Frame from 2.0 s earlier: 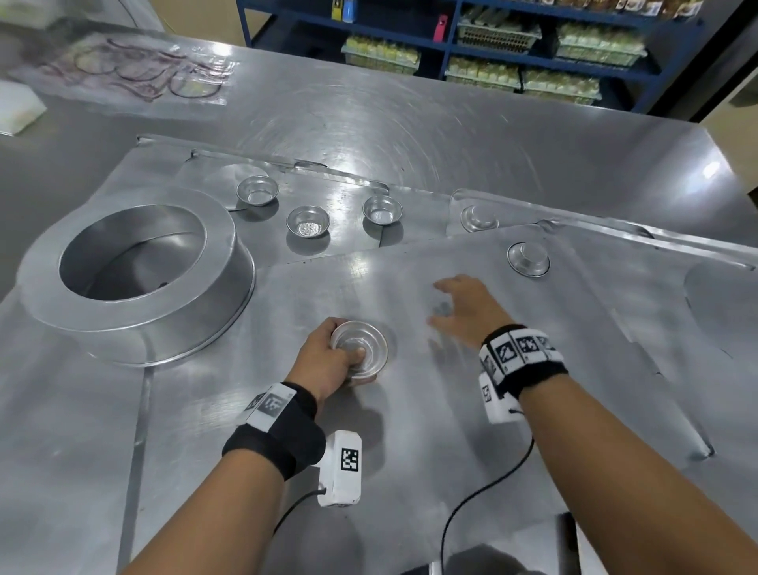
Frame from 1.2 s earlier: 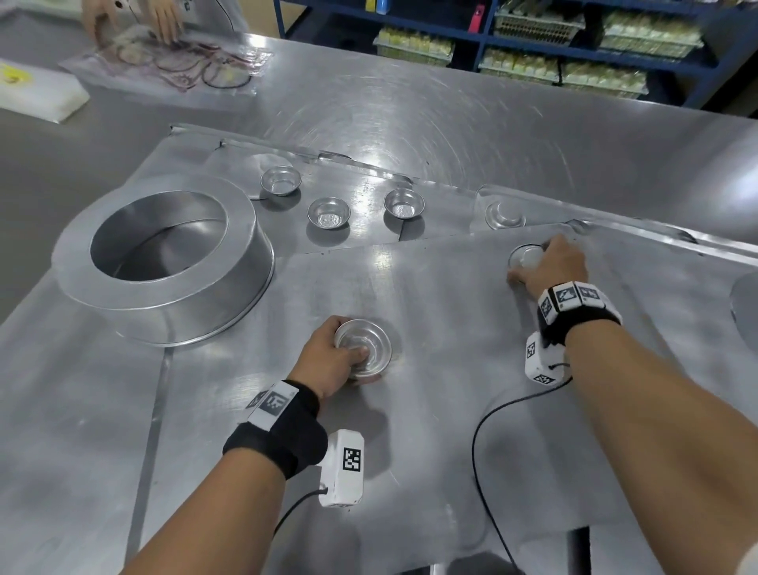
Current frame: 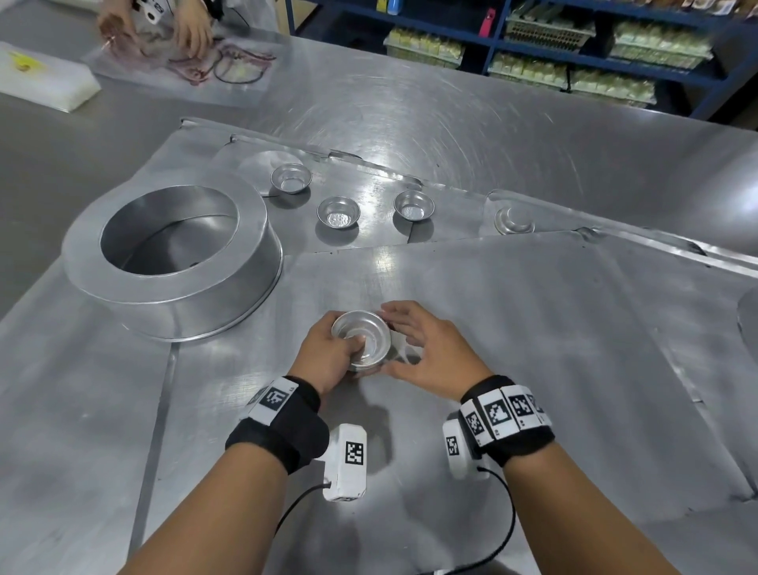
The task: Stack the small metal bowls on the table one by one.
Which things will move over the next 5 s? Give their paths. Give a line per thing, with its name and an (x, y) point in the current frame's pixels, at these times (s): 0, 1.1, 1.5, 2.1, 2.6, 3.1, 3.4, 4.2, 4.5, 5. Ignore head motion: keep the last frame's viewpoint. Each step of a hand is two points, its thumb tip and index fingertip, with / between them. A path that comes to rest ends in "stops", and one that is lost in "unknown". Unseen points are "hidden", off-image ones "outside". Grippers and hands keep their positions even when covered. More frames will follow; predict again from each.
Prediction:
stack of small metal bowls: (361, 344) (365, 319) (365, 321) (370, 327) (351, 328) (326, 318) (318, 319) (317, 324) (315, 324) (294, 333)
small metal bowl: (514, 221) (514, 221) (504, 209) (420, 255) (350, 320) hidden hidden hidden hidden hidden
small metal bowl: (413, 206) (413, 206) (413, 206) (413, 206) (413, 206) (413, 206) (409, 202) (339, 271) (313, 316) hidden
left hand: (365, 340)/(363, 321) (365, 318)/(363, 302) (369, 319)/(367, 303) (361, 289)/(371, 307) (356, 321)/(353, 311) (327, 323)/(325, 309) (317, 323)/(316, 308) (299, 278)/(319, 301) (320, 316)/(314, 315) (297, 329)/(291, 316)
right hand: (380, 370)/(385, 312) (507, 224)/(537, 207) (493, 224)/(520, 198) (402, 273)/(427, 237) (358, 350)/(367, 303) (396, 243)/(402, 220) (395, 214)/(416, 194) (326, 304)/(334, 244) (303, 349)/(299, 276) (326, 328)/(305, 274)

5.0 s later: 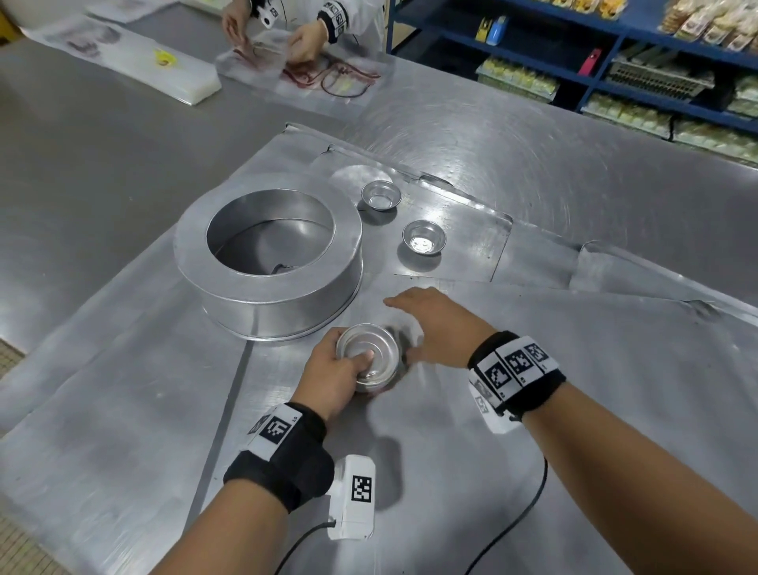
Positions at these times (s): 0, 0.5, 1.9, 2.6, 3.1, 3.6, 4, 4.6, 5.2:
stack of small metal bowls: (368, 357) (355, 356) (364, 360) (338, 349) (340, 353) (341, 353) (357, 365) (414, 426) outside
small metal bowl: (424, 238) (420, 235) (364, 355) hidden hidden hidden hidden hidden hidden
small metal bowl: (380, 196) (380, 196) (380, 196) (380, 196) (374, 198) (384, 224) (399, 287) (415, 414) hidden
left hand: (374, 355)/(367, 338) (357, 354)/(353, 340) (364, 358)/(361, 345) (342, 346)/(336, 332) (338, 349)/(334, 337) (342, 353)/(336, 333) (363, 328)/(362, 341) (410, 430)/(418, 403) outside
right hand: (400, 359)/(388, 297) (406, 255)/(430, 218) (361, 405)/(354, 324) (377, 236)/(385, 217) (361, 209)/(388, 189) (378, 242)/(391, 206) (388, 317)/(404, 259) (395, 473)/(431, 377) outside

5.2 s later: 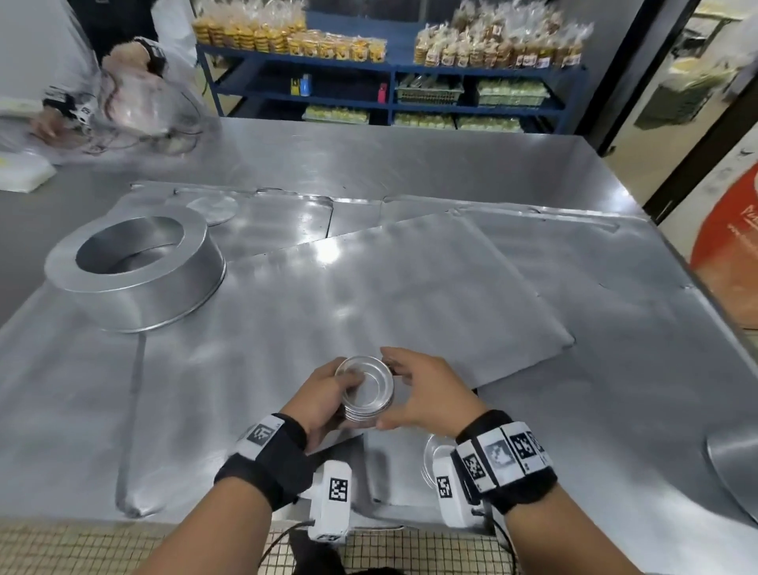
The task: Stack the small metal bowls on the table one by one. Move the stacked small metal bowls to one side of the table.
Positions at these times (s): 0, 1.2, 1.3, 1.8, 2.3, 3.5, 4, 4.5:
stack of small metal bowls: (364, 388) (399, 410) (400, 394) (402, 285) (397, 196) (410, 182) stops
stack of small metal bowls: (439, 460) (476, 433) (477, 412) (456, 284) (443, 193) (436, 182) stops
left hand: (360, 378)/(370, 371) (400, 419)/(407, 397) (404, 403)/(407, 383) (395, 289)/(407, 272) (394, 193)/(394, 187) (406, 175)/(399, 177) (394, 198)/(389, 200) (265, 257)/(261, 256)
right hand: (376, 428)/(381, 350) (483, 431)/(484, 418) (483, 412)/(487, 400) (464, 288)/(466, 277) (445, 198)/(449, 193) (437, 180)/(450, 183) (433, 202)/(440, 200) (332, 257)/(341, 246)

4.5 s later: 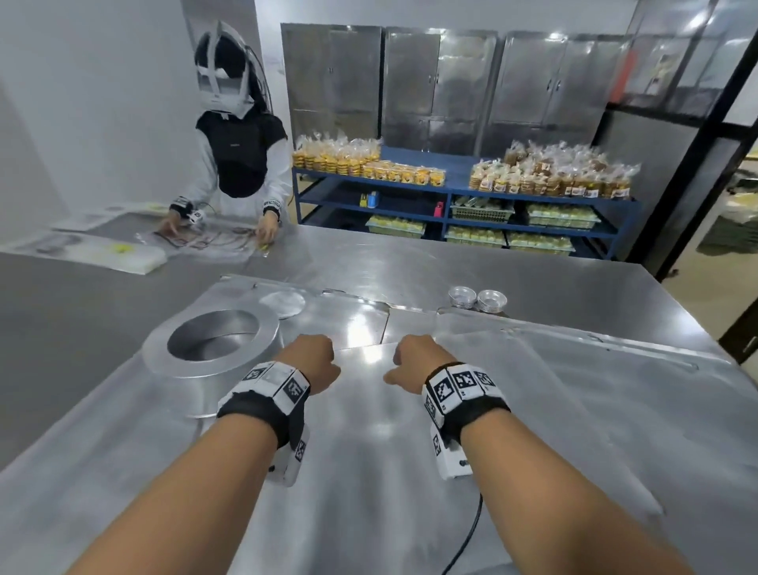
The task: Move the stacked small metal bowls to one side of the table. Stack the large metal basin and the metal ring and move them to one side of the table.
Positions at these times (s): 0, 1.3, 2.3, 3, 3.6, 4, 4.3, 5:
large round metal basin: (213, 353) (266, 341) (422, 379) (425, 493) (430, 509) (441, 534) stops
left hand: (328, 365)/(324, 363) (200, 338)/(163, 333) (331, 362)/(358, 374) (341, 506)/(364, 452) (385, 475)/(373, 478) (521, 420)/(499, 416) (629, 432)/(598, 416) (687, 408)/(643, 383)
right hand: (391, 375)/(400, 362) (266, 334)/(305, 325) (535, 409)/(512, 396) outside/(523, 528) (533, 548)/(532, 530) (565, 509)/(569, 510) (695, 494)/(706, 501) (738, 427)/outside

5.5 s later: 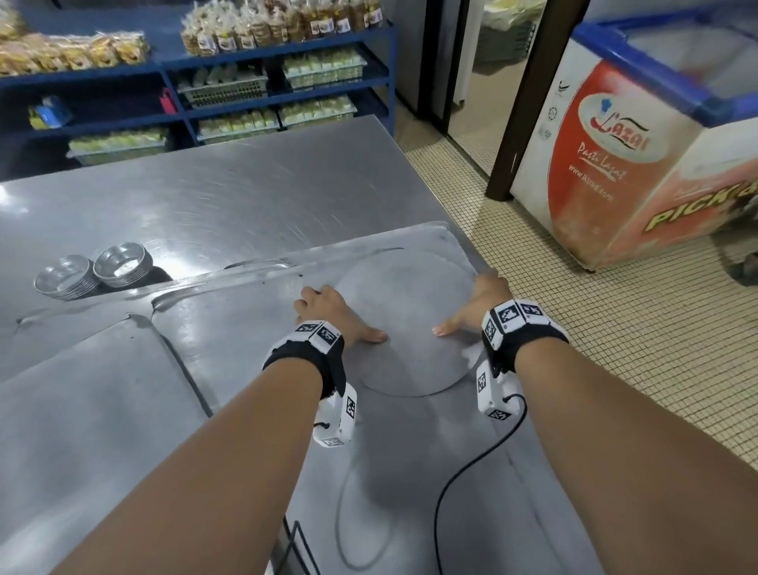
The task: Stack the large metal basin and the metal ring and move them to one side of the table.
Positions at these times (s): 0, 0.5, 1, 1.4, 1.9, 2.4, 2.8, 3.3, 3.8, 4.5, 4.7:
large round metal basin: outside outside outside outside outside outside outside outside (75, 483) (312, 271) (335, 226)
flat round metal disc: (403, 321) (360, 295) outside outside outside outside outside outside outside (298, 291) (325, 243)
left hand: (392, 333)/(330, 305) (332, 309)/(247, 283) outside outside outside outside outside outside outside (242, 390)/(234, 368) (278, 332)/(268, 310)
right hand: (428, 335)/(480, 286) (393, 334)/(470, 259) outside outside outside outside outside outside outside (370, 380)/(378, 333) (388, 319)/(400, 286)

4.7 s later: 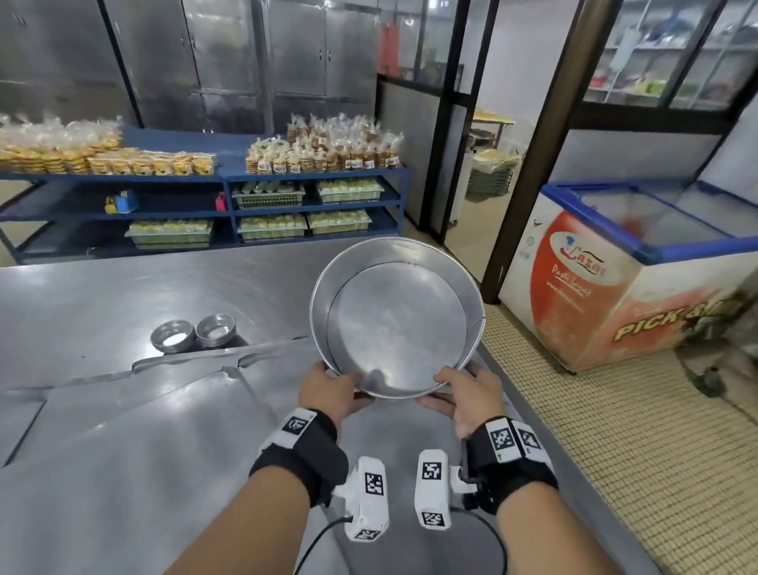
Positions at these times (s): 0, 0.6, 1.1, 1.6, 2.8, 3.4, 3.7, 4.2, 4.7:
large round metal basin: (397, 317) (413, 263) (412, 273) (415, 282) stops
flat round metal disc: (397, 327) (417, 270) (419, 278) (418, 284) hidden hidden hidden hidden hidden
left hand: (363, 383)/(353, 368) (395, 303)/(393, 299) (397, 297)/(393, 298) (405, 287)/(394, 298) outside/(615, 573) outside outside outside unknown
right hand: (437, 378)/(442, 358) (442, 299)/(443, 293) (442, 296)/(442, 295) (442, 285)/(444, 296) outside outside outside outside outside

